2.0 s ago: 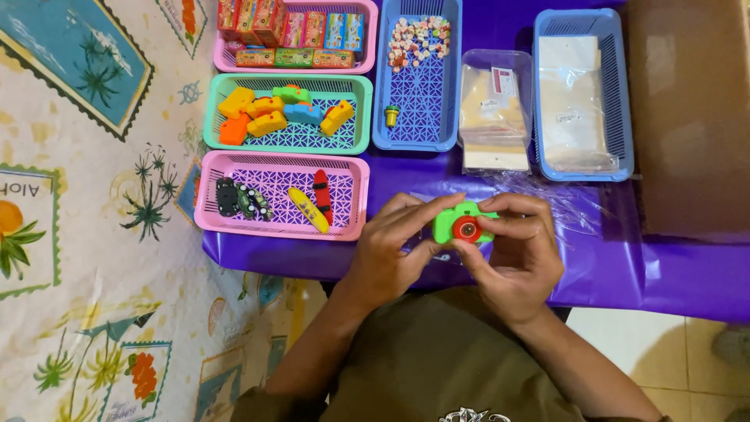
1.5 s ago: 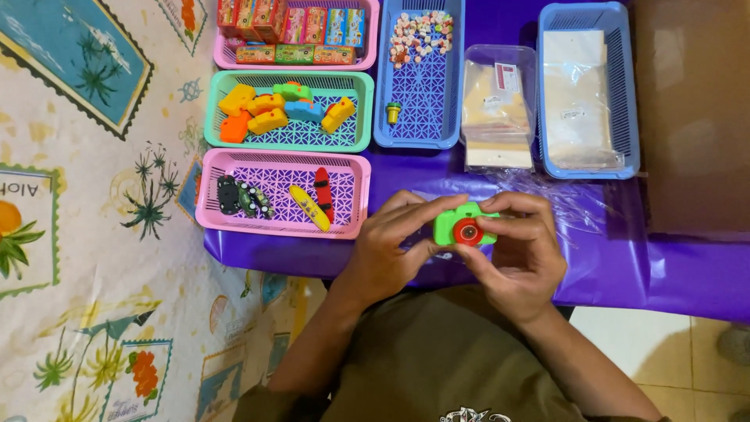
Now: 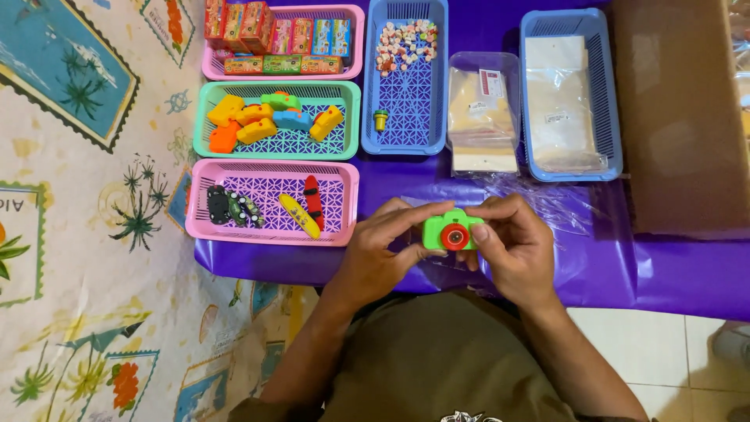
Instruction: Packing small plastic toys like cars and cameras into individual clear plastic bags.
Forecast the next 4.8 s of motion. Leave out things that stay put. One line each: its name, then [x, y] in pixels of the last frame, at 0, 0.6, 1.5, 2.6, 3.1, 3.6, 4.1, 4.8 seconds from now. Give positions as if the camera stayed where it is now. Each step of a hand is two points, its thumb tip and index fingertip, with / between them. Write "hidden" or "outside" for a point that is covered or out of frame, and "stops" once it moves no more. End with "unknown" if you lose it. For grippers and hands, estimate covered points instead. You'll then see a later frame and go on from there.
green toy camera with red lens: [454, 231] [455, 233] [447, 233] [450, 234] [466, 238] [465, 241] [465, 231] [467, 244]
left hand: [450, 250]/[449, 199] [447, 250]/[438, 207] [441, 245]/[438, 214] [456, 242]/[451, 218] [465, 253]/[457, 226] [466, 261]/[460, 228] [429, 223]/[444, 211] [460, 258]/[457, 229]
right hand: [478, 227]/[471, 214] [482, 232]/[476, 215] [466, 237]/[470, 217] [464, 239]/[461, 222] [491, 231]/[479, 223] [486, 252]/[476, 232] [500, 233]/[487, 223] [477, 268]/[482, 235]

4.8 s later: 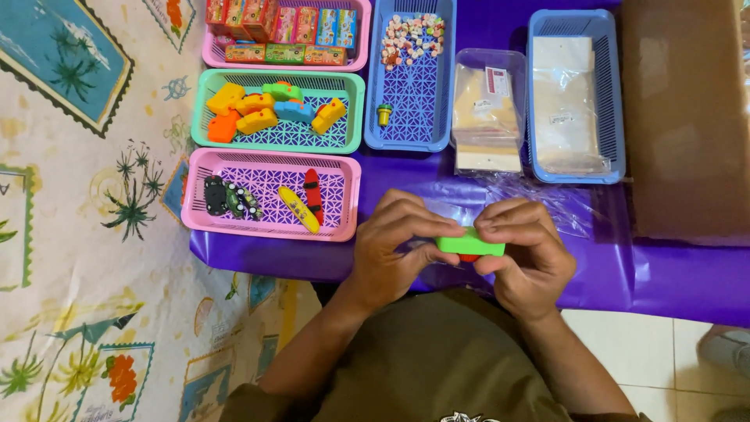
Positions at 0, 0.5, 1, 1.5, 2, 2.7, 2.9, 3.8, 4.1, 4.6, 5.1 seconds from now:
green toy camera with red lens: [471, 244] [471, 245] [475, 221] [469, 226] [470, 232] [473, 236] [471, 234] [463, 238] [463, 238] [465, 232] [457, 238]
left hand: [464, 258]/[461, 228] [467, 258]/[462, 230] [458, 238]/[454, 193] [451, 243]/[455, 198] [452, 246]/[457, 205] [455, 252]/[460, 209] [455, 253]/[457, 206] [469, 261]/[467, 220] [467, 262]/[465, 224] [450, 237]/[447, 211] [446, 232]/[448, 211]
right hand: [480, 268]/[485, 235] [483, 265]/[482, 240] [484, 237]/[511, 200] [479, 250]/[502, 203] [481, 256]/[505, 210] [483, 261]/[508, 216] [480, 259]/[504, 213] [463, 240]/[462, 202] [463, 242]/[464, 208] [470, 249]/[488, 212] [455, 259]/[471, 235]

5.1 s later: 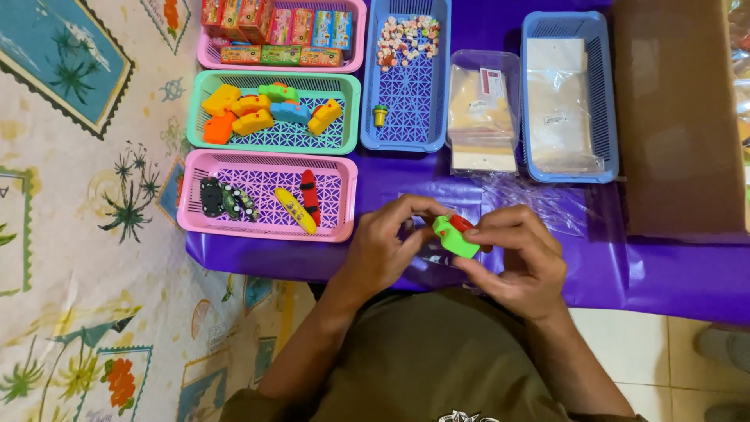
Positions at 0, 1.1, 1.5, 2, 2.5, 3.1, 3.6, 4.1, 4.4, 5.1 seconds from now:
green toy camera with red lens: [456, 236] [454, 218] [453, 221] [460, 219] [461, 225] [459, 219] [460, 228] [455, 221] [481, 211] [467, 235]
left hand: [445, 230]/[446, 208] [440, 227]/[427, 207] [432, 215]/[432, 201] [449, 233]/[442, 196] [453, 241]/[449, 198] [450, 238]/[443, 198] [435, 218]/[439, 200] [431, 220]/[440, 203] [443, 235]/[442, 204] [439, 226]/[438, 223]
right hand: [454, 256]/[470, 232] [484, 222]/[485, 202] [475, 226]/[477, 196] [484, 226]/[489, 200] [477, 238]/[493, 213] [482, 227]/[494, 198] [473, 226]/[483, 237] [474, 248]/[478, 198] [483, 228]/[495, 202] [475, 247]/[469, 227]

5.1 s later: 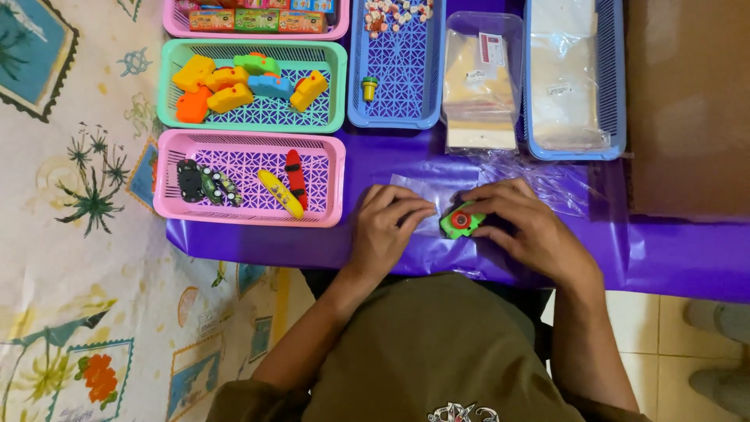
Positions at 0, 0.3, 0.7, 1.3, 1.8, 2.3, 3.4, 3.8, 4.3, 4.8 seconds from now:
green toy camera with red lens: [462, 220] [449, 226] [445, 220] [441, 222] [436, 220] [424, 220] [421, 207] [427, 203] [426, 197] [430, 198]
small clear plastic bag: [431, 223] [431, 219] [430, 218] [430, 217] [431, 215] [427, 216] [425, 215] [423, 211] [424, 207] [430, 205]
left hand: [432, 211]/[431, 208] [435, 215]/[433, 212] [447, 239]/[437, 194] [440, 240]/[437, 202] [428, 239]/[437, 204] [426, 243]/[403, 175] [420, 228]/[425, 193] [415, 216]/[424, 214] [414, 211]/[422, 209] [415, 211]/[392, 179]
right hand: [471, 233]/[464, 212] [462, 229]/[448, 219] [454, 236]/[452, 217] [446, 237]/[442, 204] [441, 236]/[444, 209] [439, 229]/[430, 211] [447, 224]/[451, 203] [447, 222]/[455, 201] [442, 219]/[451, 194] [456, 211]/[463, 201]

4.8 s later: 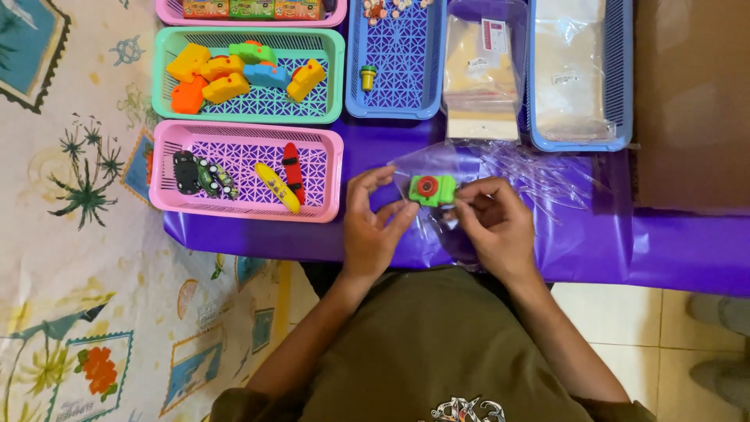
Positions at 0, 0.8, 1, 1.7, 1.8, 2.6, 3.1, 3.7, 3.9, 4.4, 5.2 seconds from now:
green toy camera with red lens: [431, 190] [438, 203] [434, 210] [434, 219] [438, 219] [434, 229] [440, 227] [439, 213] [441, 214] [440, 213] [433, 213]
small clear plastic bag: [431, 197] [439, 203] [439, 211] [446, 222] [448, 222] [452, 228] [453, 226] [456, 217] stops
left hand: [415, 204]/[392, 171] [417, 205]/[423, 177] [426, 208]/[424, 181] [421, 196]/[431, 189] [419, 192]/[433, 187] [439, 214]/[442, 184] [447, 231]/[450, 198] [434, 220]/[442, 186] [427, 210]/[442, 193] [432, 209]/[449, 193] [450, 242]/[462, 197]
right hand: [457, 203]/[464, 193] [454, 216]/[472, 171] [443, 219]/[453, 192] [461, 212]/[464, 194] [464, 213]/[467, 195] [455, 218]/[463, 193] [456, 221]/[461, 203] [460, 225]/[464, 190] [456, 228]/[463, 200] [451, 232]/[464, 206] [454, 226]/[470, 194]

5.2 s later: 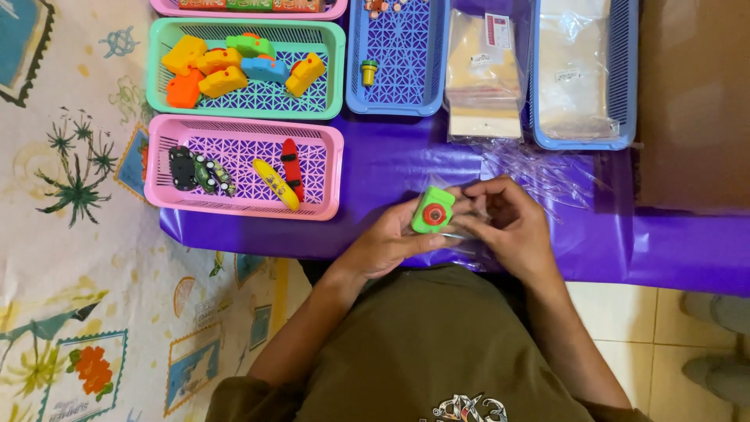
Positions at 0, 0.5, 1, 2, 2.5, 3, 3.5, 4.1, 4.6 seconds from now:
green toy camera with red lens: [434, 211] [418, 208] [424, 204] [437, 231] [436, 229] [432, 223] [434, 221] [440, 240] [437, 241]
small clear plastic bag: [452, 215] [449, 206] [441, 202] [440, 220] [440, 221] [435, 211] [434, 205] [442, 226] [437, 225]
left hand: [450, 240]/[463, 195] [415, 195]/[422, 181] [413, 194]/[414, 178] [414, 190]/[418, 188] [430, 197]/[432, 191] [416, 186]/[421, 182] [407, 182]/[414, 179] [427, 211]/[426, 202] [418, 211]/[408, 181]
right hand: [454, 224]/[470, 191] [487, 201]/[493, 179] [467, 194]/[474, 194] [481, 199]/[484, 205] [460, 211]/[467, 200] [456, 227]/[464, 209] [466, 213]/[467, 214] [460, 208]/[467, 204] [459, 206]/[464, 204]

